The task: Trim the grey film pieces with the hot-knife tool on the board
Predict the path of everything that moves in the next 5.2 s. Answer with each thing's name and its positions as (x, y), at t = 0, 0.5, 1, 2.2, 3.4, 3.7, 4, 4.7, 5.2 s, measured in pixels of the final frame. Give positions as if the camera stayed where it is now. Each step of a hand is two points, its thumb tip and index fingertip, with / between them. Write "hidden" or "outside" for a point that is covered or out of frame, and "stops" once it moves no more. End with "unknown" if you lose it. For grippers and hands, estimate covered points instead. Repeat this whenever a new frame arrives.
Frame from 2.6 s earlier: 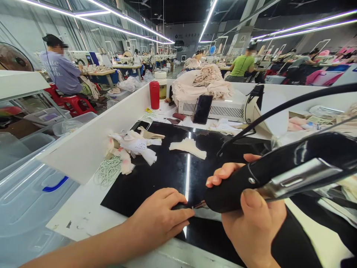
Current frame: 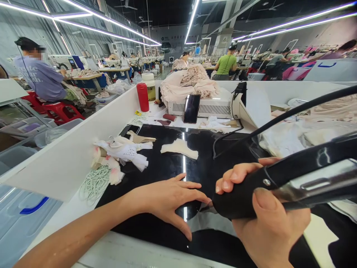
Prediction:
black hot-knife tool: (296, 181) hidden (298, 187) (342, 175) hidden hidden (337, 188) (347, 182) hidden
grey film piece: (209, 220) (200, 221) (202, 214) (200, 208) (204, 202) (209, 201) (213, 209) (213, 210) (217, 207)
left hand: (193, 237)/(211, 205) (192, 239)/(211, 204) (192, 233)/(200, 210) (209, 250)/(212, 204) (209, 238)/(214, 200) (198, 205)/(200, 200) (205, 216)/(208, 217) (206, 221)/(212, 214) (209, 239)/(217, 217)
right hand: (246, 181)/(257, 166) (242, 196)/(249, 174) (249, 191)/(254, 172) (260, 177)/(273, 166) (269, 191)/(274, 172) (283, 190)/(293, 172) (287, 180)/(307, 170) (271, 180)/(285, 168) (282, 189)/(287, 171)

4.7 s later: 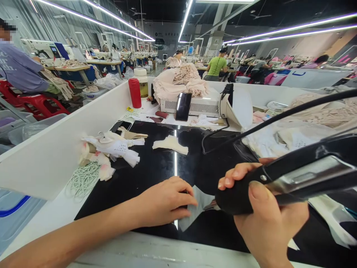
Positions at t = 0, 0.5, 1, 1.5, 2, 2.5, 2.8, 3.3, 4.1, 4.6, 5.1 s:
black hot-knife tool: (293, 176) (296, 186) (290, 196) (332, 177) (329, 172) (343, 173) (346, 165) (348, 155) stops
grey film piece: (197, 204) (200, 202) (198, 202) (202, 202) (203, 201) (204, 200) (206, 203) (206, 204) (176, 142) (170, 140) hidden
left hand: (190, 215)/(196, 208) (192, 231)/(200, 210) (190, 231)/(201, 209) (199, 232)/(204, 211) (199, 233)/(208, 211) (199, 233)/(208, 212) (197, 207)/(204, 194) (195, 201)/(197, 197) (172, 140)/(171, 132) (167, 139)/(170, 132) (167, 209)/(177, 200)
right hand: (243, 176)/(256, 165) (250, 183)/(257, 167) (250, 193)/(255, 174) (279, 171)/(299, 161) (272, 169)/(289, 162) (280, 165)/(303, 160) (290, 165)/(304, 162) (267, 209)/(261, 195) (185, 144)/(182, 148) (177, 143)/(175, 142) unknown

